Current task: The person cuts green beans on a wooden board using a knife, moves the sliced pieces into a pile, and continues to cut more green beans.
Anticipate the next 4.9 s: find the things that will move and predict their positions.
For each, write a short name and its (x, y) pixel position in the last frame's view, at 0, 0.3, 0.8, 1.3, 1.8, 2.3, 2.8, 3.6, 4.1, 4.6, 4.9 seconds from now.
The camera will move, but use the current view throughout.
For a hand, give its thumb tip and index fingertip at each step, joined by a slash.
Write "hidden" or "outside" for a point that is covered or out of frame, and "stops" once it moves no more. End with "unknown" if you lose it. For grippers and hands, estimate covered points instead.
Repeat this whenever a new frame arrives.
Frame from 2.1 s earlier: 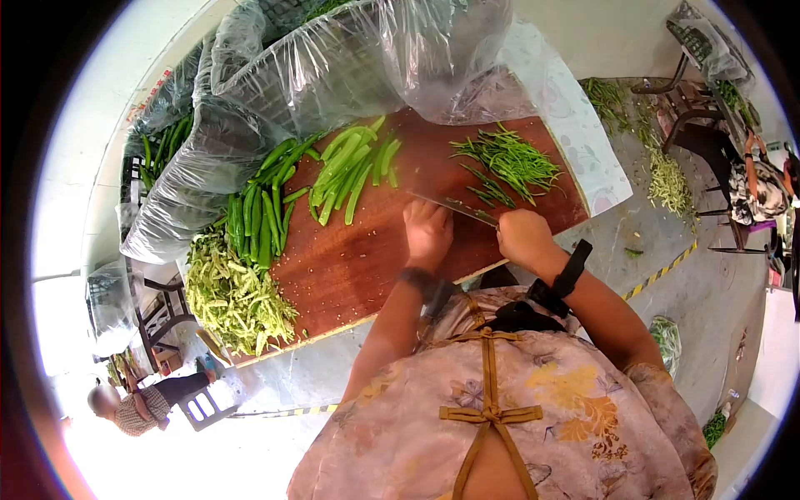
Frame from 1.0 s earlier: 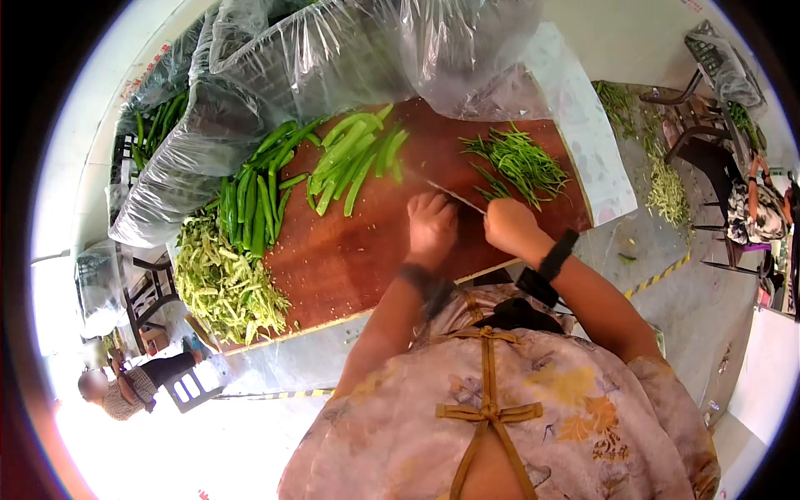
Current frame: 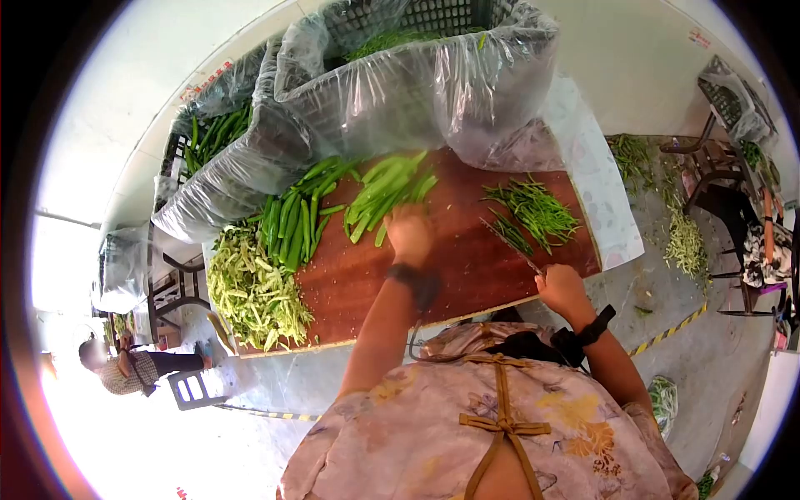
kitchen knife: (512, 244) (518, 250) (515, 248) (513, 250) (486, 255) (484, 253) (466, 234) (476, 248) (478, 227) (478, 254) (482, 251)
short green pepper piece: (442, 227) (451, 237) (467, 253) (466, 249) (473, 247) (473, 246) (471, 243) (472, 246) hidden hidden hidden
left hand: (428, 211)/(423, 206) (454, 236)/(458, 236) (456, 254)/(459, 248) (464, 267)/(471, 253) (473, 265)/(480, 252) (472, 261)/(479, 253) stops
right hand: (536, 274)/(546, 279) (536, 278)/(546, 281) (536, 277)/(544, 281) (536, 278)/(544, 282) (516, 283)/(526, 284) (516, 281)/(524, 282) (493, 261)/(503, 267) (508, 276)/(513, 281) (504, 255)/(512, 262) (513, 279)/(521, 282) (515, 278)/(522, 280)

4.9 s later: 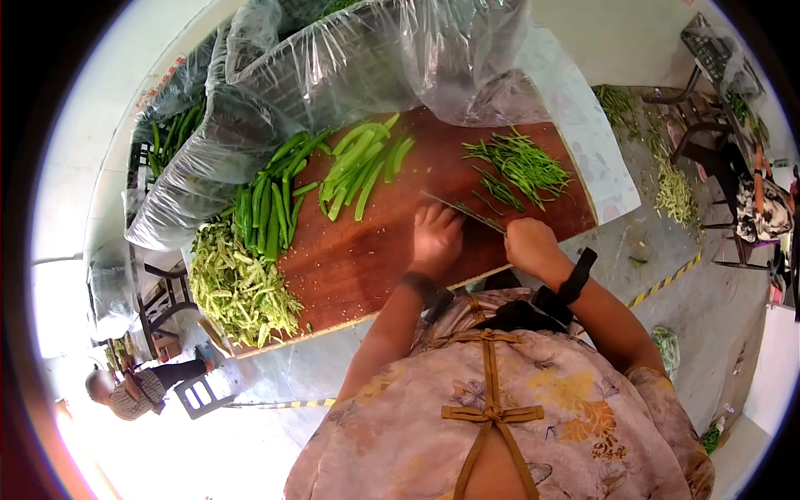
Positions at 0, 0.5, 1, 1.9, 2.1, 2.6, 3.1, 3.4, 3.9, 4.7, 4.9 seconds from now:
kitchen knife: (470, 214) (483, 184) (503, 224) (511, 218) (512, 218) (512, 217) (512, 217) (513, 217) (499, 220) (484, 219) (480, 217)
light green pepper strip: (402, 154) (402, 154) (407, 147) (423, 165) (446, 196) (451, 205) (461, 224) (471, 214) (465, 211) (472, 216) (472, 215)
left hand: (456, 224)/(462, 214) (457, 222)/(463, 212) (403, 167)/(398, 149) (417, 174)/(417, 161) (432, 194)/(436, 193) (436, 205)/(439, 202) (449, 218)/(451, 214) (460, 216)/(464, 210) (475, 232)/(480, 214) (475, 232)/(480, 223) (475, 231)/(480, 221)
right hand: (508, 239)/(516, 241) (511, 219)/(521, 225) (532, 249)/(542, 250) (534, 246)/(543, 253) (534, 246)/(544, 250) (534, 246)/(543, 250) (534, 246)/(543, 249) (534, 247)/(542, 251) (529, 249)/(536, 249) (521, 244)/(529, 244) (516, 240)/(523, 240)

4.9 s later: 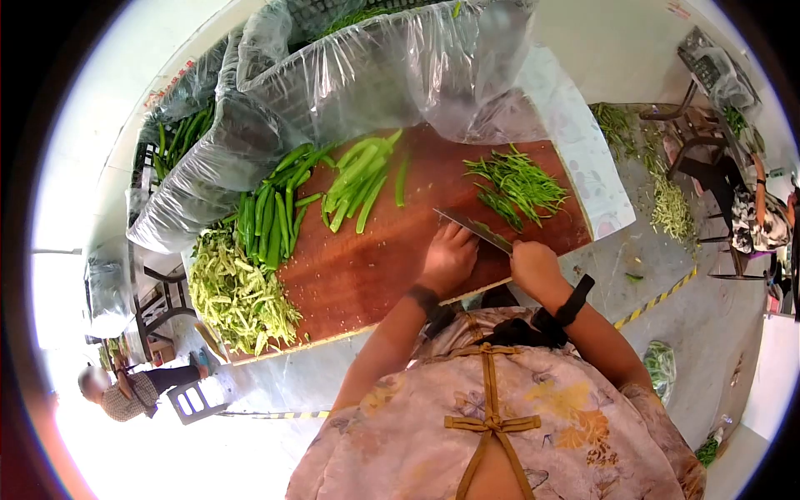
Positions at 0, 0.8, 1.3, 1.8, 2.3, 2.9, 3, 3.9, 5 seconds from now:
kitchen knife: (479, 232) (480, 234) (457, 211) (478, 235) (465, 216) (462, 227) (452, 219) (454, 222) (460, 206)
right hand: (513, 255)/(520, 255) (515, 258)/(521, 258) (490, 230)/(496, 232) (512, 260)/(519, 262) (495, 237)/(503, 239) (495, 252)/(502, 255) (484, 239)/(490, 243) (488, 244)/(496, 248) (485, 228)/(493, 231)

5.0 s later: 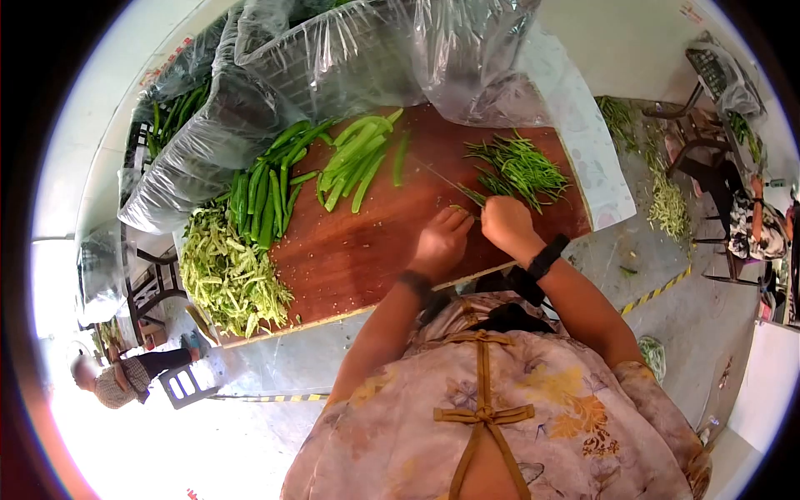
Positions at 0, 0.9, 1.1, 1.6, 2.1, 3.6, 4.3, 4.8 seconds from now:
kitchen knife: (460, 189) (453, 196) (472, 218) (449, 206) (467, 221) (457, 196) (440, 194) (444, 194)
right hand: (485, 212)/(493, 215) (485, 218)/(490, 220) (504, 238)/(510, 240) (486, 232)/(492, 235) (509, 249)/(511, 250) (483, 221)/(494, 226) (466, 216)/(476, 220) (470, 218)/(481, 223)

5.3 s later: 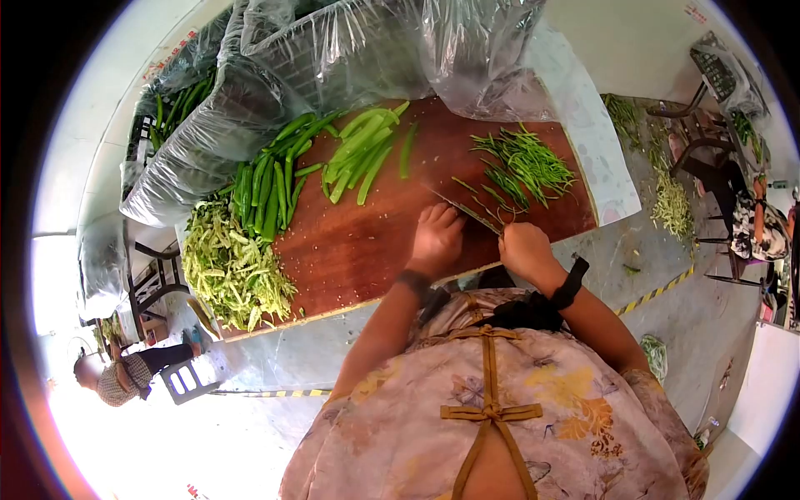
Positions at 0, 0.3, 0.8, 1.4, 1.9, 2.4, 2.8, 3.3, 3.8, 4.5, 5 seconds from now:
kitchen knife: (469, 212) (452, 200) (472, 225) (498, 214) (487, 213) (497, 202) (502, 205) (497, 209) (496, 177) (495, 210) (490, 211)
long green pepper strip: (406, 150) (406, 150) (406, 150) (434, 159) (442, 192) (447, 210) (453, 202) (449, 213) (470, 217) (448, 199) (447, 198)
left hand: (457, 225)/(464, 215) (456, 229)/(464, 218) (416, 189)/(418, 174) (437, 191)/(451, 175) (433, 201)/(434, 186) (440, 190)/(437, 177) (444, 224)/(449, 217) (450, 224)/(452, 217) (459, 218)/(461, 212) (479, 223)/(484, 204) (480, 219)/(482, 207)
right hand: (501, 239)/(511, 242) (485, 223)/(494, 226) (513, 248)/(521, 250) (533, 243)/(540, 243) (520, 241)/(529, 242) (525, 236)/(533, 237) (530, 239)/(537, 240) (527, 240)/(535, 242) (525, 210)/(535, 215) (527, 236)/(535, 236) (526, 236)/(534, 236)

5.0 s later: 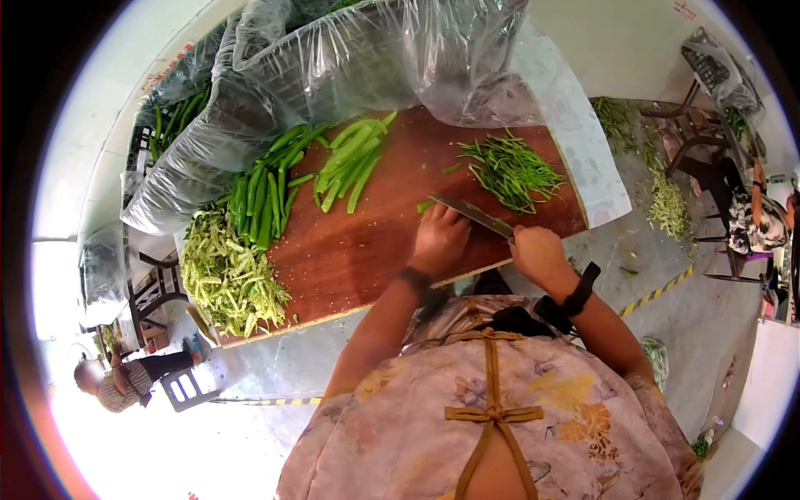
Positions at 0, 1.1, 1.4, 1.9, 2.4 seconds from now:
kitchen knife: (476, 216) (470, 212) (453, 199) (468, 212) (452, 192)
right hand: (512, 240)/(521, 240) (506, 238)/(512, 241) (485, 221)/(492, 224) (503, 238)/(511, 241) (482, 212)/(487, 215)

